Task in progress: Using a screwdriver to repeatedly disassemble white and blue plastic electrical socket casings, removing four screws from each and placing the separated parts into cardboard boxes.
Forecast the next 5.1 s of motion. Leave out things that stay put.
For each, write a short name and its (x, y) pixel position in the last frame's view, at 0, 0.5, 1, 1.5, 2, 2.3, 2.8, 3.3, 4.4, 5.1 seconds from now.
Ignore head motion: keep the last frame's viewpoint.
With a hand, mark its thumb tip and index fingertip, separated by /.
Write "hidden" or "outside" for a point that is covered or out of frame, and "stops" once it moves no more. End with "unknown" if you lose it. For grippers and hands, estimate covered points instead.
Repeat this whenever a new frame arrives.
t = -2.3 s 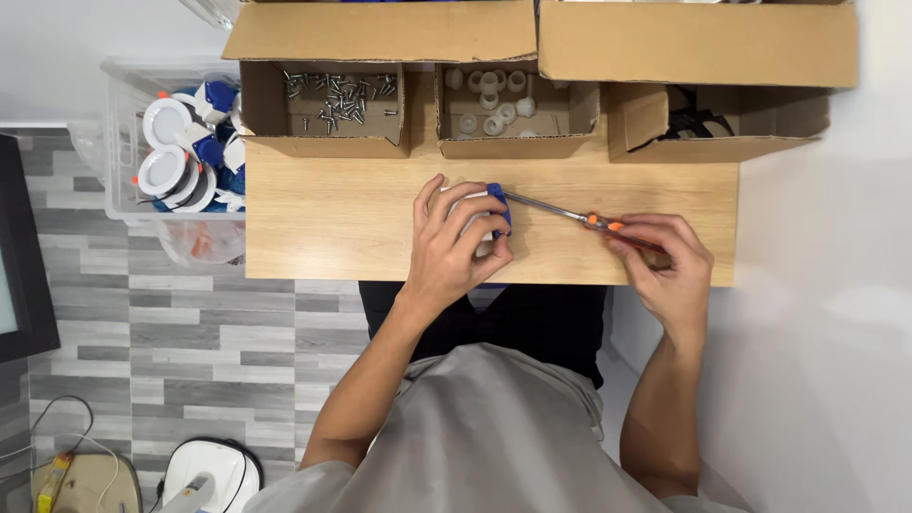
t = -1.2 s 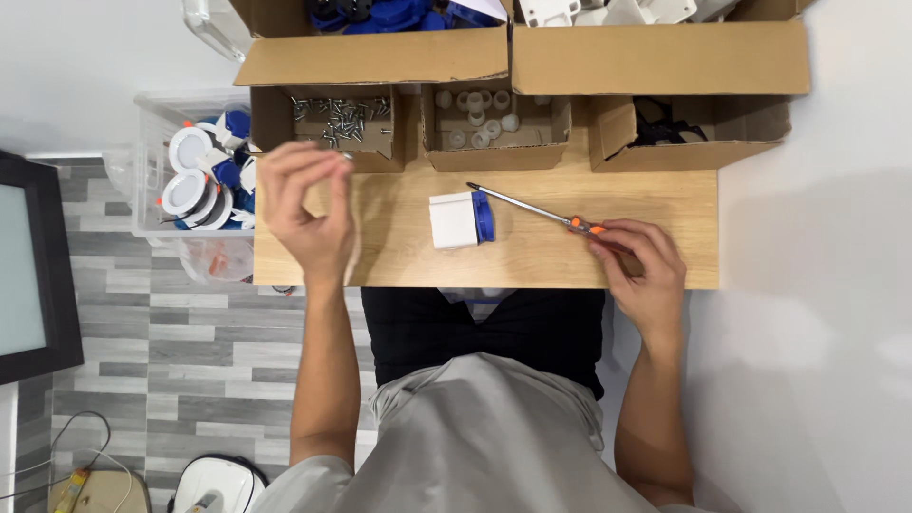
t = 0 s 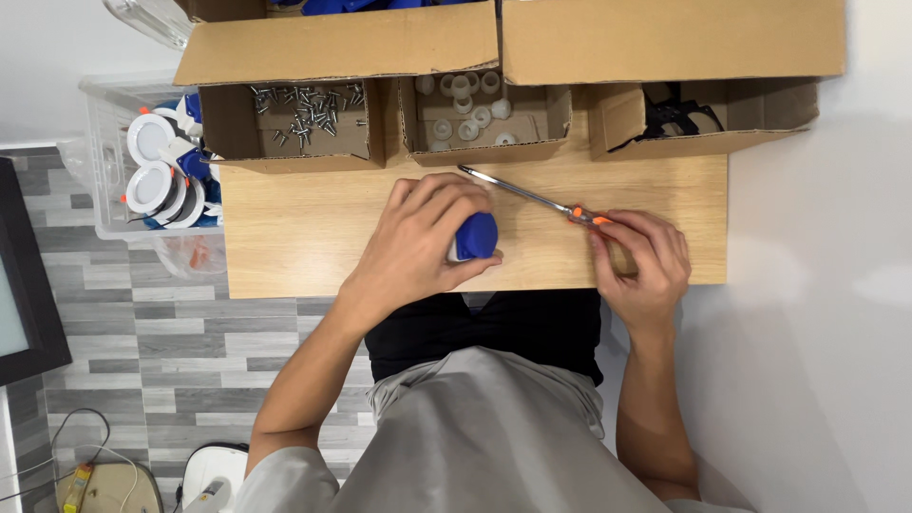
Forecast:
white plastic socket casing: (456, 248) (453, 223) stops
blue socket with flip lid and black core: (476, 235) (444, 223) (507, 327) (517, 326) (432, 295) (424, 305) (379, 276) (380, 256) outside outside
orange screwdriver handle: (606, 225) (606, 225) (606, 225) (606, 225) (606, 225) (606, 225) (606, 225) (644, 240) hidden outside
metal screwdriver shaft: (513, 188) (513, 188) (513, 188) (513, 188) (513, 188) (513, 188) (513, 188) (511, 204) outside outside
black rubber gasket: hidden hidden hidden (528, 324) (652, 287) (778, 197) hidden hidden hidden hidden
left hand: (490, 258)/(488, 210) (472, 259)/(468, 215) (525, 363)/(512, 326) (522, 353)/(509, 320) (449, 333)/(407, 288) (397, 322)/(409, 285) (324, 278)/(372, 249) (315, 254)/(372, 223) outside outside
right hand: (590, 228)/(599, 225) (590, 230)/(603, 222) (558, 284)/(565, 280) (540, 301)/(537, 300) (701, 280)/(700, 283) (840, 210)/(844, 201) (612, 208)/(616, 203) (548, 219)/(551, 210) outside/(702, 9) outside

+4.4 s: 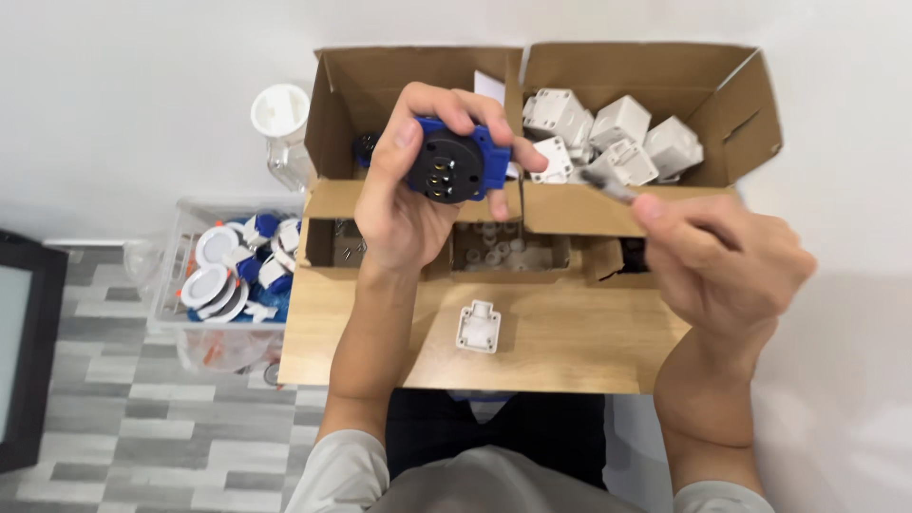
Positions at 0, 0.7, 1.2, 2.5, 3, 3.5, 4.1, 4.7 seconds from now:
blue socket with flip lid and black core: (453, 162) (473, 143) (468, 138) (457, 139) (458, 137) (452, 134) (449, 131) (459, 127)
orange screwdriver handle: hidden (637, 190) (725, 200) (688, 213) (676, 209) (688, 206) (680, 208) (693, 192)
metal screwdriver shaft: (608, 187) (523, 163) (508, 150) (490, 169) (492, 161) stops
left hand: (419, 128)/(468, 135) (441, 101)/(489, 116) (427, 87)/(488, 112) (431, 85)/(471, 121) (430, 76)/(478, 116) (429, 71)/(476, 114) (417, 69)/(468, 109) (427, 66)/(481, 106)
right hand: (667, 199)/(644, 207) (593, 170)/(562, 172) (583, 170)/(540, 166) (565, 182)/(521, 177) (556, 181)/(515, 177) (555, 171)/(516, 165) (549, 183)/(510, 177) (530, 183)/(501, 174)

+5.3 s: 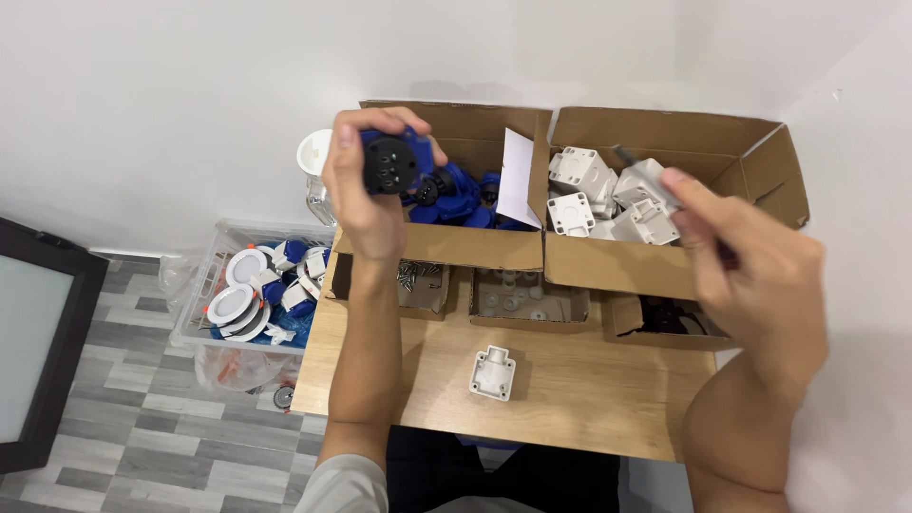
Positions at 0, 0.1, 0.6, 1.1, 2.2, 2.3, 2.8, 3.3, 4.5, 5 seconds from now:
blue socket with flip lid and black core: (395, 162) (393, 164) (445, 160) (457, 166) (561, 191) (572, 195) (555, 207) (564, 225) (547, 234) (540, 229)
orange screwdriver handle: (728, 256) (748, 252) (734, 262) (723, 264) (638, 249) (635, 247) (619, 248) (646, 227) (631, 251) (616, 257)
metal screwdriver shaft: (644, 168) (671, 170) (660, 185) (647, 192) (582, 230) (583, 227) (559, 237) (677, 154) (594, 247) (572, 247)
left hand: (353, 132)/(399, 134) (351, 138)/(398, 137) (437, 186)/(432, 117) (487, 215)/(434, 123) (551, 214)/(569, 140) (552, 210)/(577, 143) (535, 174)/(588, 142) (539, 179)/(611, 177) (529, 186)/(598, 194) (526, 188)/(593, 170)
right hand: (684, 209)/(668, 182) (705, 203)/(697, 176) (700, 209)/(688, 191) (689, 212)/(677, 197) (557, 246)/(587, 181) (553, 237)/(587, 180) (533, 254)/(567, 190) (673, 187)/(623, 225) (528, 267)/(576, 197) (527, 261)/(571, 194)

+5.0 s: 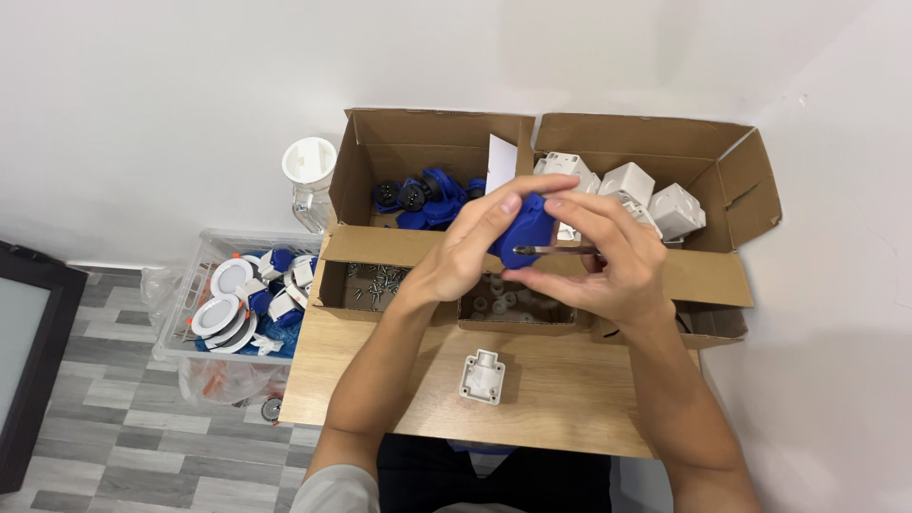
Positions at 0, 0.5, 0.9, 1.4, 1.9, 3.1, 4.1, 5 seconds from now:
blue socket with flip lid and black core: (524, 232) (505, 216) (538, 213) (534, 209) (544, 202) (547, 208) (549, 216) (532, 223)
orange screwdriver handle: (598, 258) (629, 252) (623, 245) (627, 252) (634, 248) (640, 248) (638, 259) (630, 258)
metal screwdriver shaft: (556, 249) (613, 220) (598, 224) (601, 221) (624, 231) (636, 221) (638, 248) (608, 238)
left hand: (509, 192)/(573, 174) (547, 256)/(529, 159) (562, 249)/(548, 162) (545, 245)/(538, 173) (543, 237)/(521, 151) (547, 243)/(542, 193) (550, 234)/(551, 190) (539, 254)/(534, 162)
right hand: (513, 264)/(553, 197) (580, 239)/(587, 194) (568, 225)/(575, 192) (565, 237)/(575, 177) (572, 223)/(587, 194) (570, 237)/(592, 194) (574, 240)/(592, 204) (565, 252)/(577, 193)

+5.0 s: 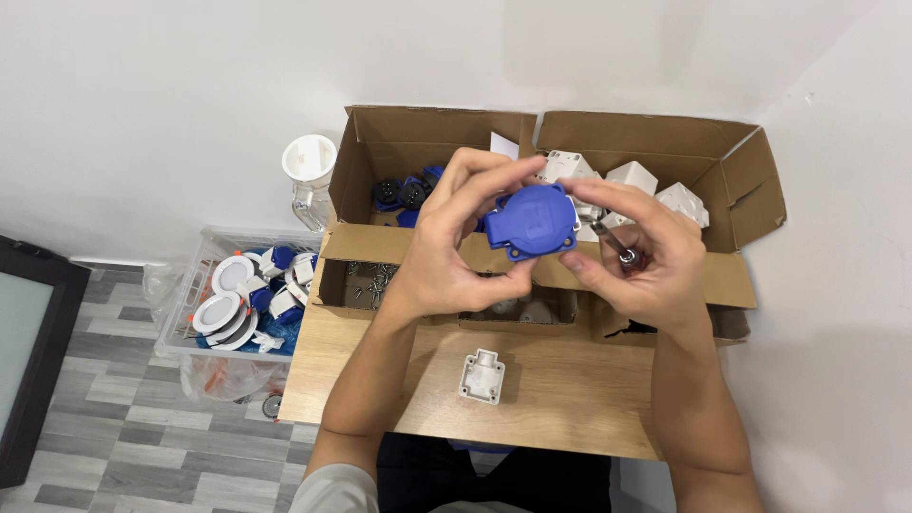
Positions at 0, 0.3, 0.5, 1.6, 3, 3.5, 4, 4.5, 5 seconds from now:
white plastic socket casing: (482, 378) (482, 378) (482, 378) (481, 377) (554, 265) (561, 260) (553, 249) (557, 252) (545, 242)
blue socket with flip lid and black core: (533, 222) (535, 225) (536, 228) (386, 133) hidden hidden hidden hidden hidden
orange screwdriver handle: (631, 258) (635, 261) (634, 264) (585, 334) (636, 292) (644, 289) (631, 277) (631, 283) (638, 280)
metal screwdriver shaft: (610, 238) (626, 254) (628, 262) (455, 362) (574, 303) (586, 297) (592, 253) (600, 257) (597, 290)
left hand: (539, 253)/(535, 161) (542, 252)/(548, 184) (553, 253)/(550, 193) (398, 153)/(380, 101) (525, 264)/(523, 197) (541, 299)/(556, 218) (537, 298)/(536, 242) (531, 280)/(552, 210) (558, 303)/(550, 178)
right hand: (566, 252)/(579, 192) (570, 250)/(578, 215) (566, 255)/(577, 223) (479, 398)/(463, 344) (553, 317)/(588, 228) (549, 319)/(609, 219) (626, 286)/(599, 192) (570, 291)/(585, 203) (547, 285)/(607, 206)

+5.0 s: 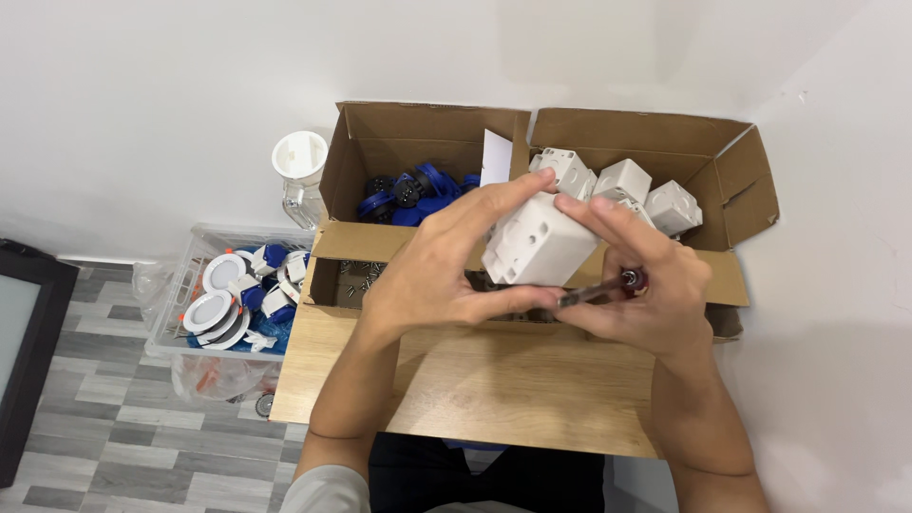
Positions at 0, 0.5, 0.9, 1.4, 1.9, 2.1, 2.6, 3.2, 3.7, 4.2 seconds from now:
white plastic socket casing: (539, 242) (529, 241) (525, 263) (515, 266) (518, 268) (519, 269) (520, 268) (522, 339) (557, 357) (501, 296)
orange screwdriver handle: (633, 281) (640, 285) (637, 285) (620, 283) (611, 276) (650, 284) (634, 285) (584, 287) (567, 283) (467, 219)
metal screwdriver shaft: (591, 291) (614, 310) (625, 269) (587, 269) (575, 260) (576, 241) (596, 247) (683, 231) (729, 236) (709, 313)
left hand: (552, 304)/(544, 177) (530, 283)/(531, 195) (522, 282)/(542, 214) (531, 284)/(537, 229) (532, 291)/(544, 215) (530, 286)/(543, 217) (537, 293)/(541, 215) (529, 383)/(575, 312) (543, 405)/(598, 342) (518, 323)/(534, 246)
right hand: (541, 285)/(601, 206) (552, 293)/(613, 219) (582, 280)/(603, 195) (566, 282)/(575, 207) (609, 271)/(588, 213) (609, 265)/(597, 237) (637, 279)/(629, 232) (644, 258)/(638, 247) (667, 266)/(669, 250) (759, 318)/(753, 306)

